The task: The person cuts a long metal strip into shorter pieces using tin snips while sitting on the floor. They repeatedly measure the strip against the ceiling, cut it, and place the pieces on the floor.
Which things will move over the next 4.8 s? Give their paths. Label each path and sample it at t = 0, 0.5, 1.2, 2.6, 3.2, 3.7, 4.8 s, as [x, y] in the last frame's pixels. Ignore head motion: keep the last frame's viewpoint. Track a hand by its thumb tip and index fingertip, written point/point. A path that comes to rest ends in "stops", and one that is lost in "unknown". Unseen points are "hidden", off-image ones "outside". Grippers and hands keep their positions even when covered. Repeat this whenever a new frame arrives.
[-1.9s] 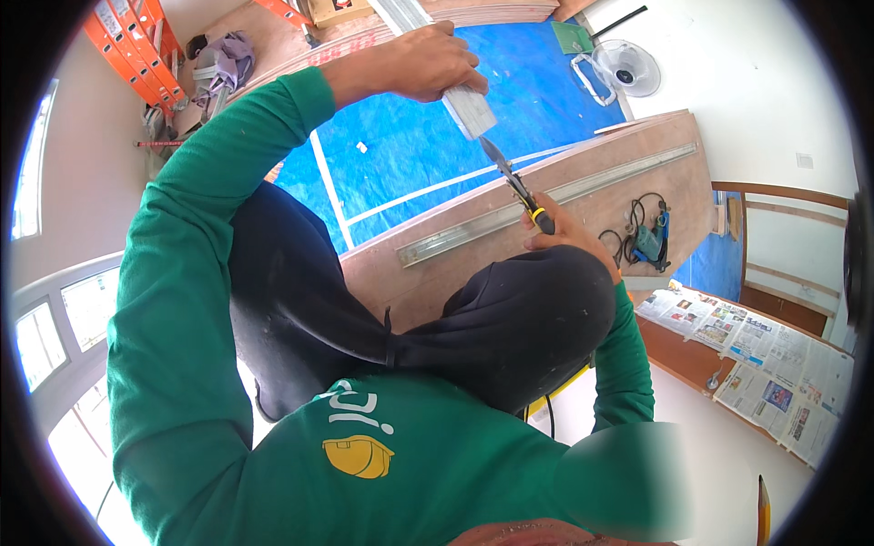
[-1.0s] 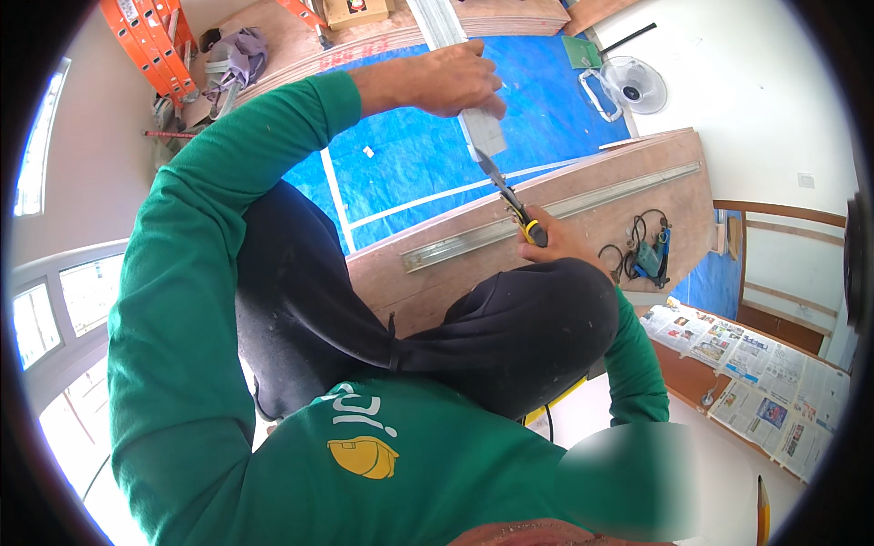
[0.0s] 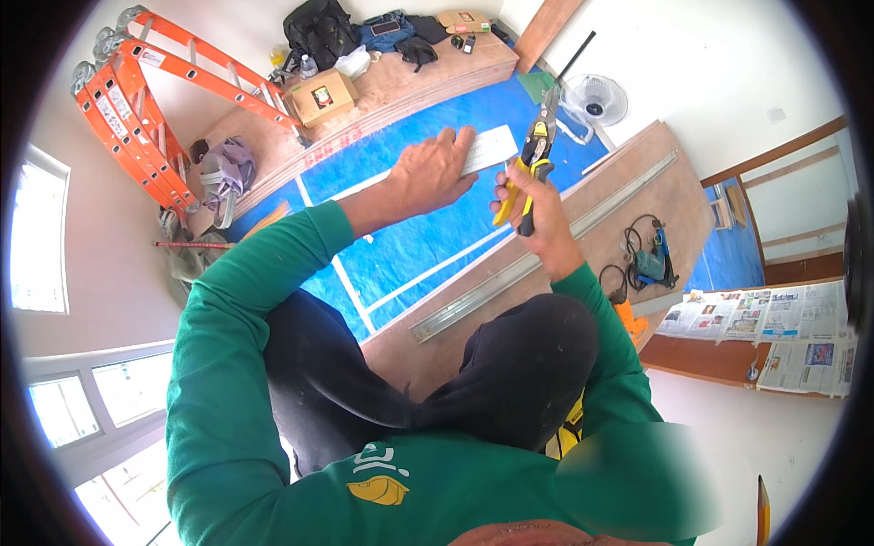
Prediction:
short silver metal channel: [417, 175] [381, 144] [475, 98] [472, 119] [475, 126] [467, 130] [486, 132]
yellow and black tin snips: [533, 161] [530, 164] [538, 173] [472, 254] stops
left hand: [473, 181]/[466, 138] [449, 178]/[466, 164] [460, 91]/[455, 96] [484, 127]/[485, 140] [490, 134]/[486, 146] [487, 131]/[483, 147] [507, 141]/[498, 150]
right hand: [512, 166]/[509, 165] [501, 188]/[521, 176] [507, 189]/[507, 167] [475, 287]/[462, 237] [472, 290]/[461, 242] [476, 286]/[467, 238] [476, 293]/[465, 255]

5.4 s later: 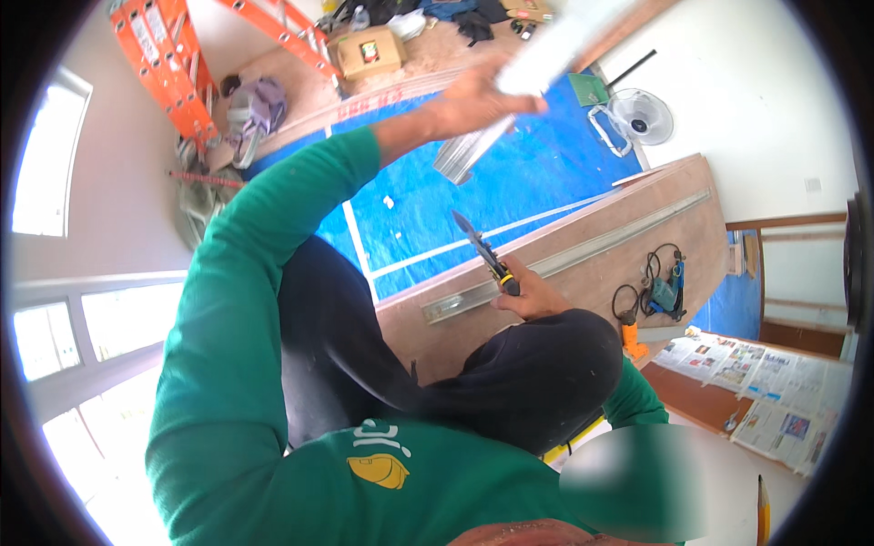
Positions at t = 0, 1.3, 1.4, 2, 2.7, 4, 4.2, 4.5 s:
short silver metal channel: [526, 79] outside outside outside outside [498, 105] [504, 102] [507, 121]
yellow and black tin snips: [496, 266] hidden hidden [522, 196] [522, 198] [583, 175] [584, 195] [585, 201]
left hand: [545, 110]/[524, 86] outside/[452, 3] outside/[451, 3] outside/[452, 0] outside/[458, 1] [496, 128]/[505, 92] [509, 124]/[507, 87] [510, 145]/[506, 110]

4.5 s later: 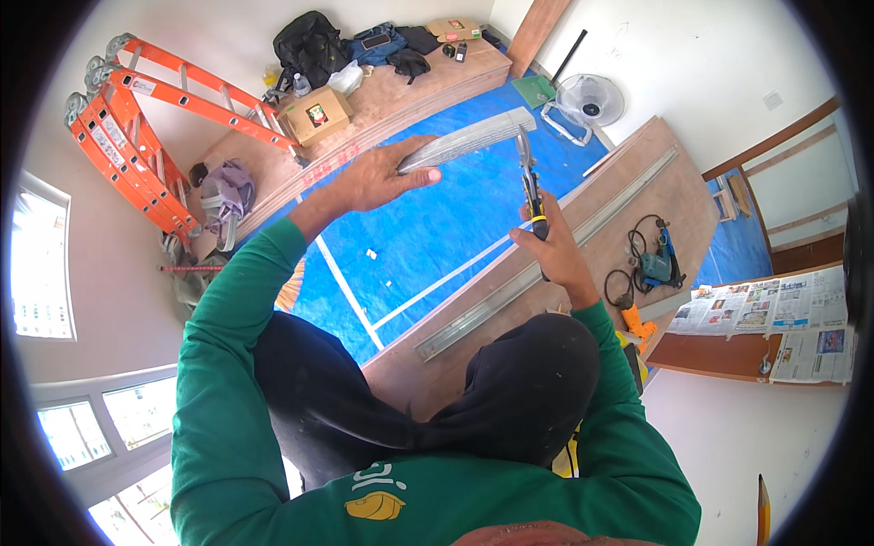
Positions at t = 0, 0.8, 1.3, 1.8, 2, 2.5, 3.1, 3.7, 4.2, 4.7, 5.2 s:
short silver metal channel: [434, 154] [441, 168] [441, 169] [443, 168] [448, 163] [440, 177] [347, 177] [372, 156] [388, 152] [391, 150] [397, 151]
yellow and black tin snips: [535, 205] [502, 231] [497, 233] [497, 234] [499, 234] [497, 247] [529, 263] [522, 273] [514, 274] [514, 279] [512, 284]
left hand: [440, 177]/[434, 144] [476, 172]/[442, 169] [474, 173]/[440, 171] [476, 174]/[441, 171] [480, 178]/[444, 166] [452, 201]/[436, 178] [403, 192]/[413, 179] [420, 192]/[426, 188] [431, 198]/[441, 195] [433, 198]/[443, 196] [438, 202]/[447, 201]
right hand: [514, 232]/[528, 195] [483, 264]/[497, 218] [479, 266]/[496, 222] [482, 267]/[496, 225] [488, 262]/[497, 230] [481, 278]/[488, 267] [536, 302]/[531, 257] [529, 310]/[520, 273] [521, 310]/[512, 281] [521, 313]/[521, 294] [520, 316]/[515, 296]

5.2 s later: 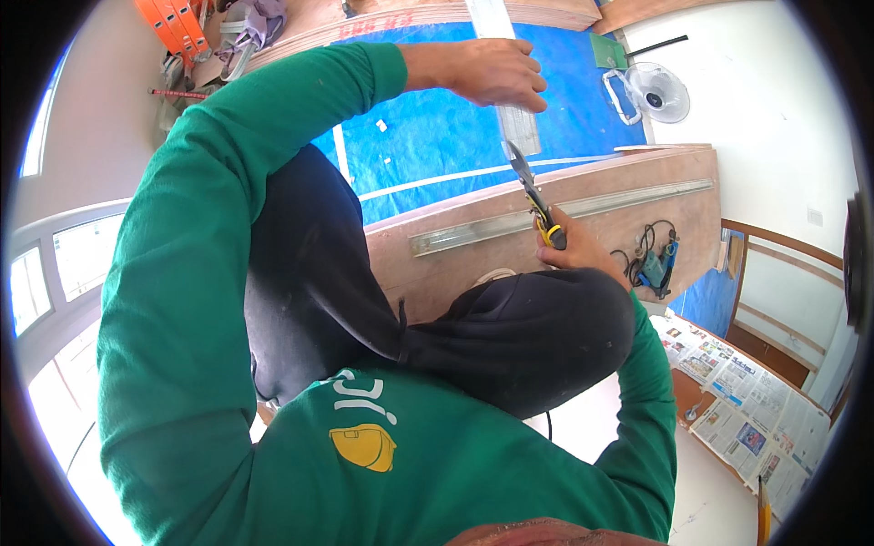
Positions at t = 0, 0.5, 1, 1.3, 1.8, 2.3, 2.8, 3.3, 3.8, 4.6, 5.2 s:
short silver metal channel: [493, 30] [422, 47] [462, 98] [467, 118] [501, 105] [464, 74] [466, 18] [576, 14] [535, 22] [556, 46] [562, 56]
yellow and black tin snips: [544, 216] [588, 199] [634, 105] [646, 109] [627, 127] [606, 127] [578, 118] [576, 124] [522, 186] [515, 182] [513, 186]
left hand: [510, 100]/[521, 103] [494, 82]/[503, 56] [554, 111]/[538, 66] [566, 127]/[553, 88] [566, 119]/[573, 81] [545, 113]/[553, 75] [493, 106]/[539, 80] [615, 34]/[580, 41] [573, 37]/[558, 29] [592, 59]/[575, 66] [597, 80]/[584, 62]
right hand: [538, 251]/[539, 229] [568, 216]/[570, 199] [595, 99]/[615, 97] [602, 103]/[625, 91] [613, 106]/[618, 110] [584, 122]/[584, 116] [545, 131]/[550, 111] [536, 136]/[532, 111] [508, 210]/[514, 161] [502, 213]/[504, 157] [501, 219]/[501, 165]

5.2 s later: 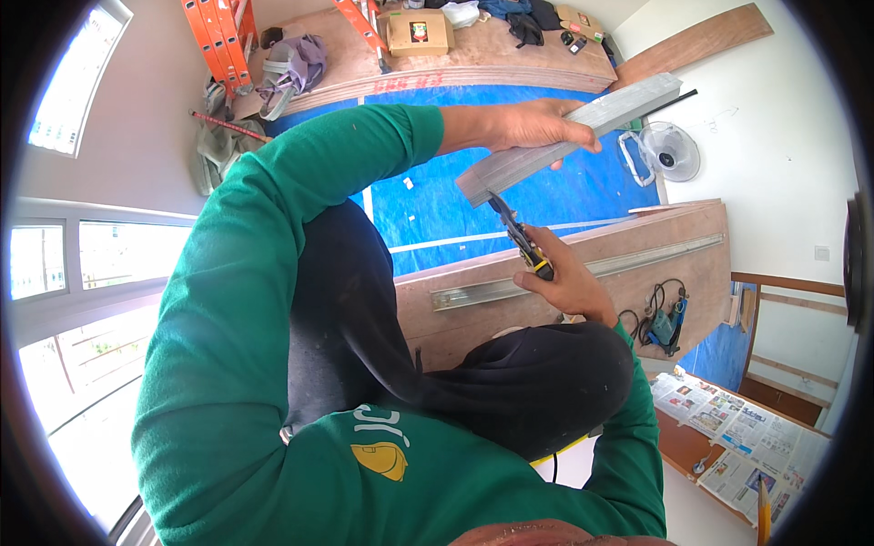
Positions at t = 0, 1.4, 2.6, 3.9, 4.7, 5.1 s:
short silver metal channel: [576, 128] [586, 154] outside [512, 65] [553, 89] [571, 99]
yellow and black tin snips: [530, 248] [528, 267] [545, 207] [541, 213] [559, 195] [565, 195]
left hand: [606, 151]/[596, 132] [612, 178]/[604, 156] outside [532, 15]/[504, 10] [579, 103]/[555, 83] [569, 136]/[553, 112]
right hand: [517, 278]/[520, 229] [513, 290]/[522, 266] [516, 230]/[523, 207] [512, 228]/[519, 232] [518, 197]/[525, 191] [533, 207]/[541, 192]

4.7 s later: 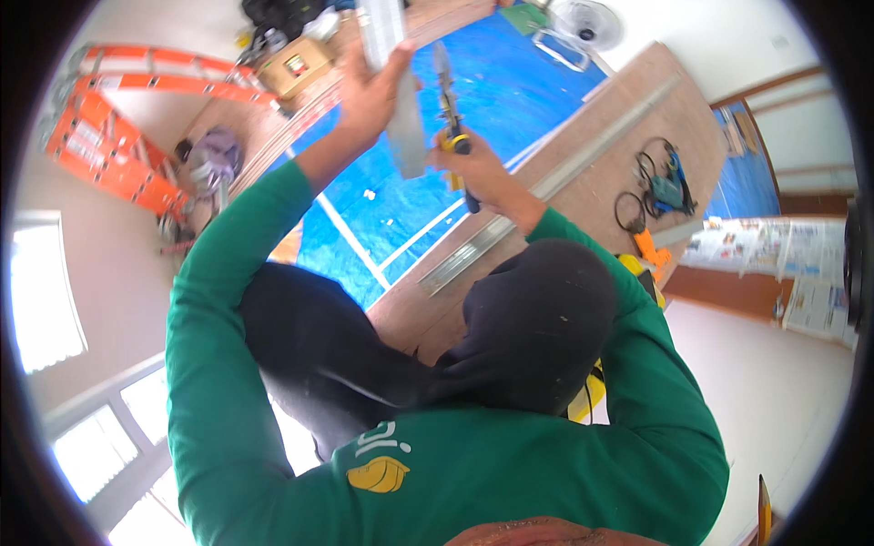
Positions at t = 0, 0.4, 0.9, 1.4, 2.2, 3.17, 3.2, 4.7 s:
short silver metal channel: [386, 48] [416, 42] [388, 66] [408, 77] [372, 115] hidden hidden hidden
yellow and black tin snips: [456, 134] [464, 129] [598, 188] [594, 200] [594, 200] [594, 200] [594, 200] hidden
left hand: [413, 43]/[390, 40] [435, 75]/[411, 64] [421, 80]/[387, 65] [431, 91]/[393, 53] [391, 126]/[372, 115] unknown
right hand: [428, 158]/[434, 148] [448, 157]/[451, 139] [585, 180]/[614, 199] [436, 194]/[443, 175] [472, 285]/[475, 228] unknown

